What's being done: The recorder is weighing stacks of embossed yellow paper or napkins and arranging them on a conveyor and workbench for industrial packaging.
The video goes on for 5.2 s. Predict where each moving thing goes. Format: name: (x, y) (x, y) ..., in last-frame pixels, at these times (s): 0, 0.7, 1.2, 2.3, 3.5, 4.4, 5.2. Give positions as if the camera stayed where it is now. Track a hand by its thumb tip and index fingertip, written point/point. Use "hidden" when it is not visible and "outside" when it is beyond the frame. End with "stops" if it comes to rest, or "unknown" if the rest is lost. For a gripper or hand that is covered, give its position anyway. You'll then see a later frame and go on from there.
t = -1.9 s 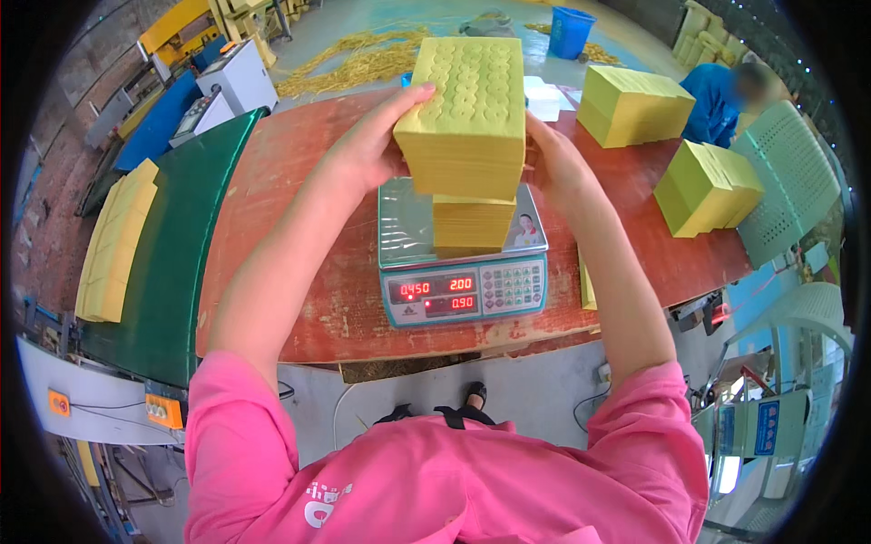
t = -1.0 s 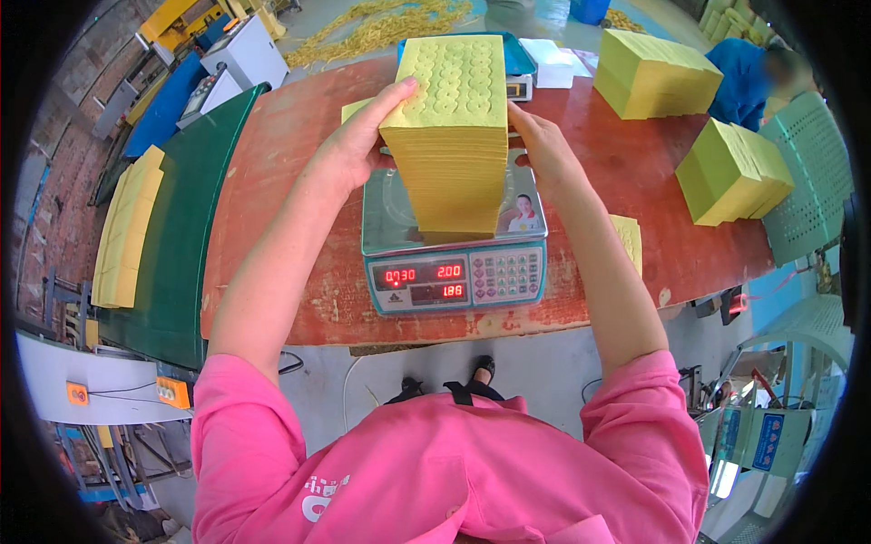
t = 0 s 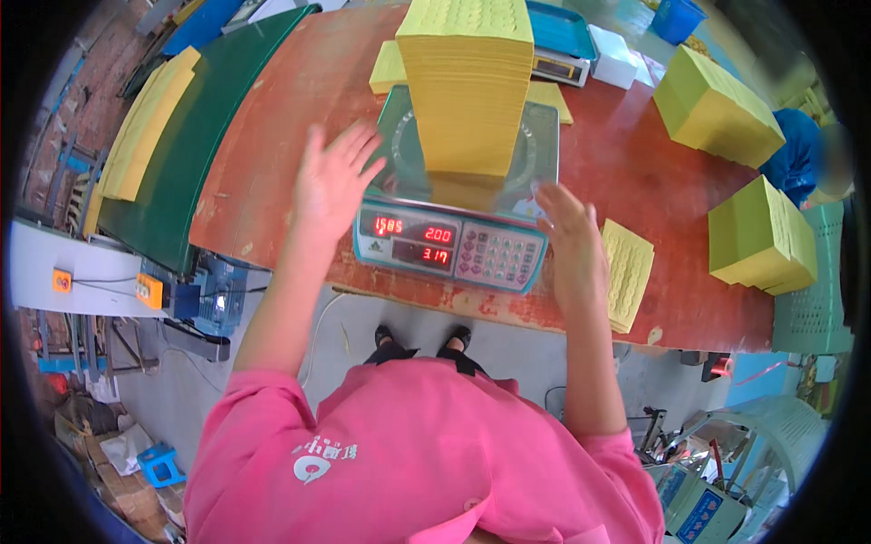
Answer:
thin bunch of yellow paper sheets: (388, 63) (388, 63) (388, 63) (406, 61) (311, 126) (472, 4) (479, 13)
left hand: (311, 129)/(360, 125) (278, 192)/(329, 178) (271, 161)/(317, 150) (406, 90)/(403, 81) (296, 179)/(287, 149) outside/(415, 13) (438, 9)/(418, 28)
right hand: (590, 204)/(548, 188) (586, 275)/(539, 262) (570, 261)/(524, 250) (354, 173)/(338, 184) (336, 164)/(343, 133) (525, 22)/(533, 1) (534, 37)/(543, 20)

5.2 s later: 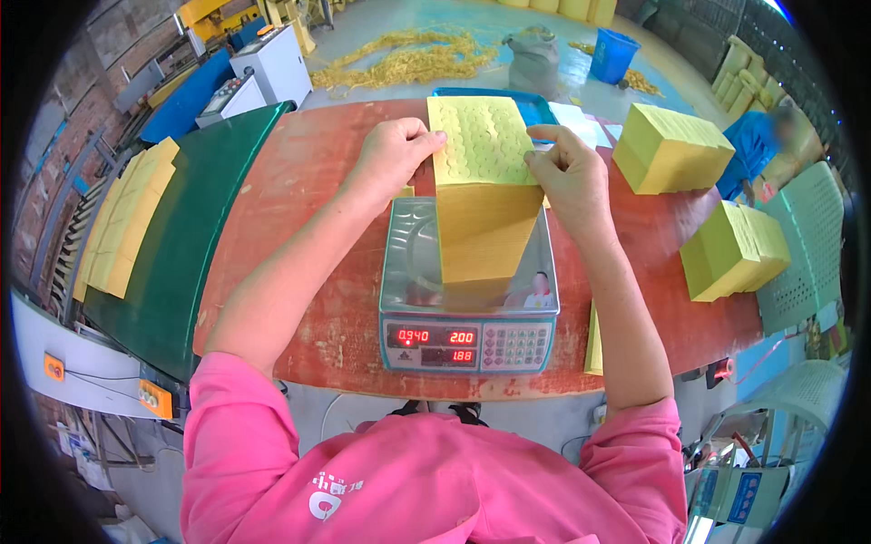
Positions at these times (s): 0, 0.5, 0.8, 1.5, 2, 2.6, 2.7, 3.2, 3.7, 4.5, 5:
stack of embossed yellow paper: (487, 193) (487, 193) (487, 193) (487, 193) (471, 175) (450, 225) (459, 224) (646, 222) (681, 236) (690, 238) (671, 236)
stack of embossed yellow paper: (482, 253) (482, 253) (482, 253) (482, 253) (470, 255) (473, 297) (485, 297) (649, 280) (670, 284) (680, 282) (670, 287)
left hand: (445, 135)/(429, 156) (370, 154)/(372, 177) (280, 286)/(291, 299) (299, 266)/(312, 276) (451, 134)/(467, 151) (431, 198)/(447, 213) (445, 200)/(459, 214) (645, 233)/(636, 203) (693, 218)/(684, 227) (664, 297)/(648, 251) (665, 306)/(657, 286)
right hand: (532, 159)/(535, 139) (571, 196)/(566, 176) (595, 276)/(587, 260) (580, 280)/(570, 270) (525, 195)/(511, 181) (508, 323)/(489, 320) (511, 321)/(493, 319) (670, 291)/(655, 287) (687, 307)/(681, 301) (734, 325)/(734, 320) (769, 287)/(759, 282)

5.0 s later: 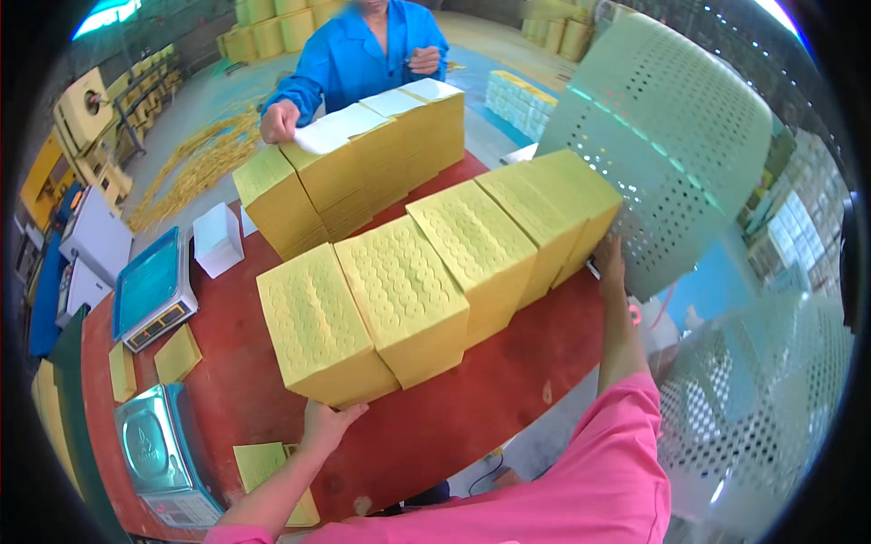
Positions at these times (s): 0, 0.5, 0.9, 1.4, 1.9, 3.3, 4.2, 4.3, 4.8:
stack of embossed yellow paper: (316, 324) (289, 284) (283, 267) (299, 262) stops
stack of embossed yellow paper: (348, 389) (332, 337) (310, 314) hidden hidden hidden hidden hidden hidden
row of yellow paper stacks: (483, 252) (446, 216) (407, 207) (426, 210) stops
left hand: (365, 407)/(347, 384) (338, 352)/(324, 340) (326, 324)/(307, 308) unknown
right hand: (612, 235)/(597, 233) (565, 202)/(555, 202) (531, 197)/(520, 193) (313, 437)/(300, 430) unknown

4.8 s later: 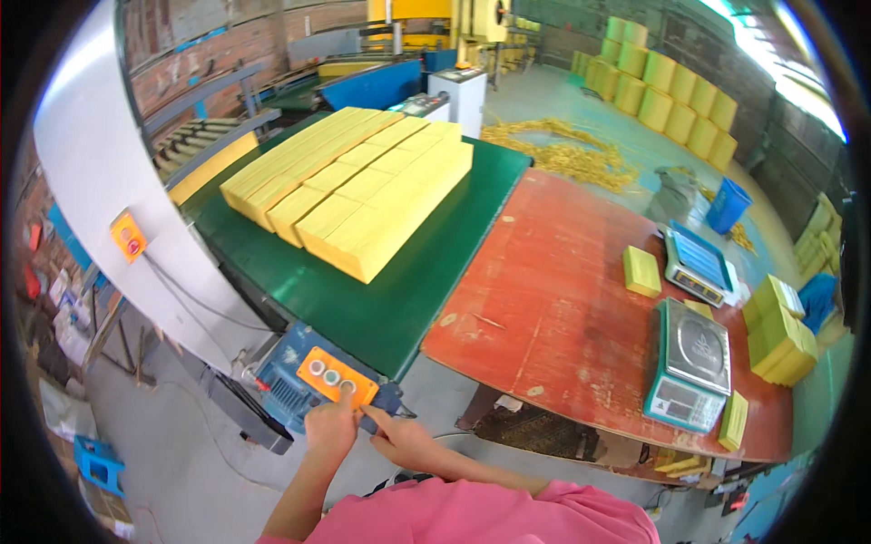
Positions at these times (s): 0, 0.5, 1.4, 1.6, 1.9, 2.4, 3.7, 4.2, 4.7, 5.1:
stack of embossed yellow paper: (367, 246) (367, 246) (367, 246) (367, 246) (367, 246) (367, 246) (367, 246) (367, 246) (547, 378) (534, 401)
left hand: (361, 415)/(347, 389) (357, 416)/(345, 386) (356, 415)/(346, 385) (357, 414)/(349, 383) (355, 415)/(346, 385) (358, 415)/(349, 385) (345, 418)/(333, 385) (506, 348)/(508, 320) (580, 371)/(584, 344) (574, 397)/(576, 368)
right hand: (375, 439)/(368, 407) (385, 441)/(377, 409) (374, 449)/(366, 415) (373, 449)/(366, 414) (372, 451)/(365, 416) (374, 451)/(369, 416) (481, 446)/(479, 416) (600, 364)/(604, 344) (601, 376)/(605, 359) (583, 428)/(562, 423)

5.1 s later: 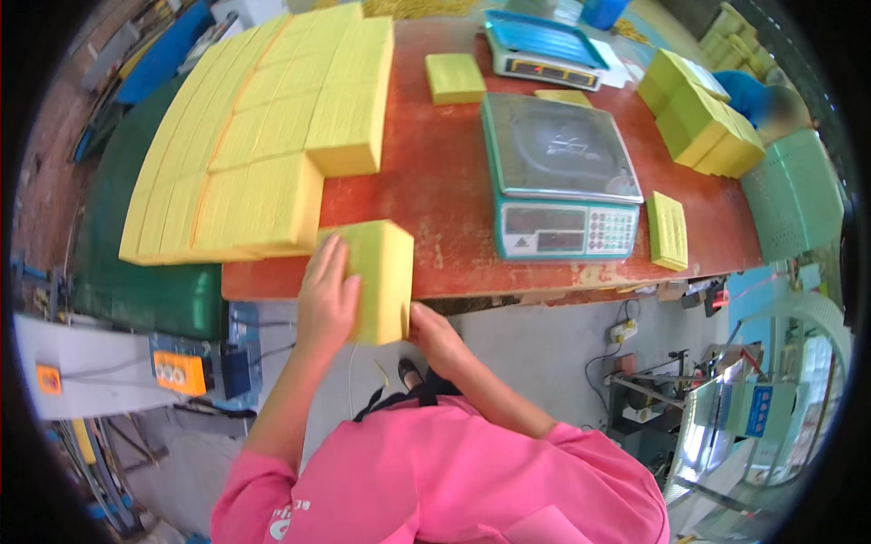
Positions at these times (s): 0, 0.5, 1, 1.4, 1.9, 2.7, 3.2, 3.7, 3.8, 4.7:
stack of embossed yellow paper: (367, 282) (566, 123) (579, 123) (570, 134) stops
stack of embossed yellow paper: (346, 129) (346, 129) (346, 129) (345, 130) (412, 250) (399, 305) (617, 94) (601, 82) (600, 83) (590, 65)
left hand: (360, 279)/(345, 243) (517, 145)/(523, 136) (485, 157)/(487, 157) (375, 137)/(336, 109) (386, 299)/(401, 243) (364, 334)/(371, 314) (567, 59)/(560, 60) (586, 44)/(561, 61) (587, 44)/(559, 59) (543, 72)/(543, 74)
right hand: (413, 304)/(391, 305) (591, 164)/(601, 119) (592, 157)/(588, 121) (593, 186)/(601, 134) (438, 231)/(435, 203) (456, 297)/(454, 274) (647, 114)/(618, 108) (620, 94)/(603, 99) (618, 96)/(601, 102) (609, 79)/(585, 76)

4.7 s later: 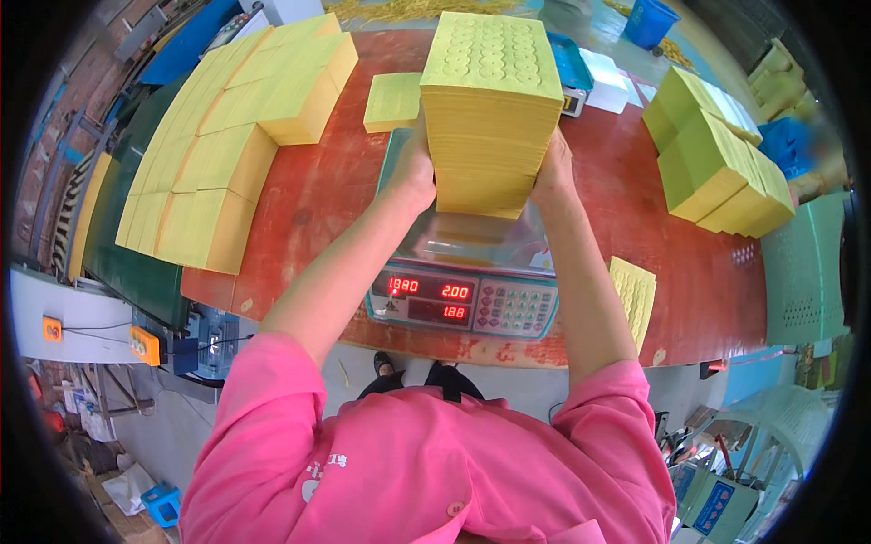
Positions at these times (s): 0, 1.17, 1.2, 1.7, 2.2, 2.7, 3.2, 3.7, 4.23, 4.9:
stack of embossed yellow paper: (483, 184) (480, 189) (480, 189) (480, 189) (503, 230) (530, 262) (650, 209) (651, 183) (648, 173) (648, 173)
stack of embossed yellow paper: (490, 88) (485, 128) (485, 128) (485, 128) (507, 157) (531, 180) (648, 138) (657, 129) (671, 143) (671, 143)
left hand: (435, 103)/(458, 102) (327, 277)/(353, 272) (330, 276)/(356, 271) (369, 112)/(399, 112) (404, 209)/(423, 191) (475, 136)/(484, 146) (618, 114)/(619, 127) (654, 120)/(639, 131) (652, 109)/(611, 100) (301, 100)/(279, 92)
right hand: (546, 104)/(524, 99) (573, 358)/(552, 331) (575, 356)/(553, 330) (558, 219)/(546, 188) (526, 263)/(539, 225) (539, 300)/(520, 287) (662, 231)/(648, 218) (663, 207)/(650, 199) (663, 227)/(659, 204) (365, 170)/(356, 140)

